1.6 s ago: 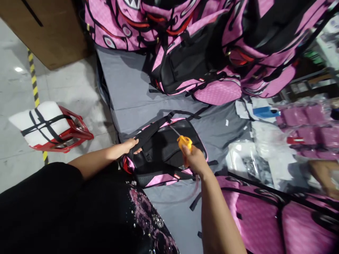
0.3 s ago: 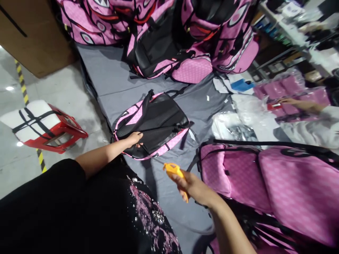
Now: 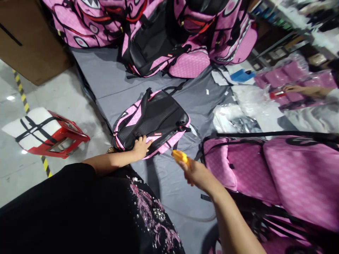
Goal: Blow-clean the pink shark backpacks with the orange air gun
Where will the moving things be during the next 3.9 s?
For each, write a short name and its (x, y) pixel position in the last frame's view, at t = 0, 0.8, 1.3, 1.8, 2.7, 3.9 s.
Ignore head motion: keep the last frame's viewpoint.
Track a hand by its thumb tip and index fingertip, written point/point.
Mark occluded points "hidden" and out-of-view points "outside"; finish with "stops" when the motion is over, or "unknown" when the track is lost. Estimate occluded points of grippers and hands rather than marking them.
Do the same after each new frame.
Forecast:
orange air gun: (181, 158) (141, 162) (141, 162) (142, 161) (119, 180) (163, 209)
pink shark backpack: (153, 125) (152, 125) (152, 124) (153, 122) (154, 120) (160, 121)
left hand: (150, 150)/(153, 139) (129, 114)/(127, 118) (129, 115)/(129, 122) (129, 116)/(136, 126) (134, 115)/(141, 127) (144, 145)/(150, 142)
right hand: (185, 158)/(186, 160) (140, 169)/(146, 166) (138, 165)/(146, 162) (138, 165)/(146, 160) (109, 185)/(120, 178) (161, 200)/(157, 207)

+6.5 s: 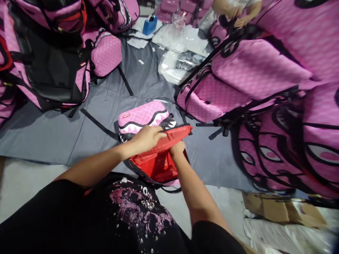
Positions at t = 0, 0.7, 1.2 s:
orange air gun: hidden (176, 165) (169, 164)
pink shark backpack: (153, 141) (159, 139) (172, 141)
left hand: (163, 134)/(159, 140) (172, 130)/(166, 137) (182, 128)/(175, 130)

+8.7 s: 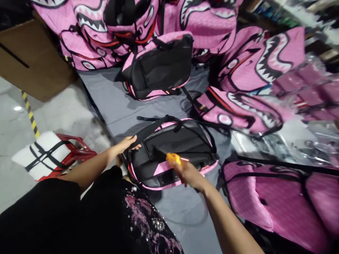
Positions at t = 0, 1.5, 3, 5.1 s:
orange air gun: (174, 161) (223, 209) (167, 209) (130, 232)
pink shark backpack: (171, 154) (178, 159) (183, 157) (184, 175)
left hand: (137, 135)/(138, 143) (165, 183)/(171, 171) (157, 141)/(160, 154) (148, 167)/(158, 164)
right hand: (175, 157)/(176, 162) (220, 210)/(216, 211) (163, 209)/(168, 208) (128, 229)/(130, 223)

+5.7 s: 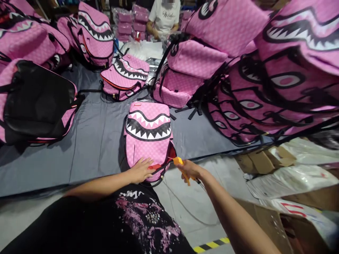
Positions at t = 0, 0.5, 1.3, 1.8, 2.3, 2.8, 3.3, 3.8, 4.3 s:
orange air gun: (180, 165) (168, 177) (171, 183) (168, 163) (167, 148) (165, 136) (165, 159) (153, 168) (159, 161)
pink shark backpack: (148, 140) (143, 140) (142, 140) (162, 144) (152, 143) (148, 143) (147, 143) (149, 143) (150, 137)
left hand: (150, 174)/(156, 167) (155, 178)/(155, 157) (131, 140)/(133, 134) (174, 144)/(165, 142) (161, 132)/(151, 132) (150, 122)/(145, 130) (160, 126)/(153, 133) (167, 129)/(156, 133) (172, 135)/(160, 137)
right hand: (180, 165)/(180, 170) (165, 174)/(162, 181) (173, 184)/(164, 182) (163, 150)/(165, 151) unknown

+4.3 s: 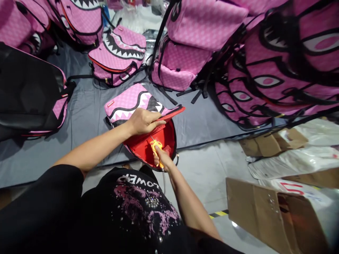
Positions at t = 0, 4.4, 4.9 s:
orange air gun: (156, 150) hidden (166, 136)
pink shark backpack: (142, 126) (210, 105) (210, 105)
pink shark backpack: (118, 56) (120, 104) (134, 104)
left hand: (166, 122)/(153, 125) (112, 99)/(113, 100) (92, 85)/(96, 87)

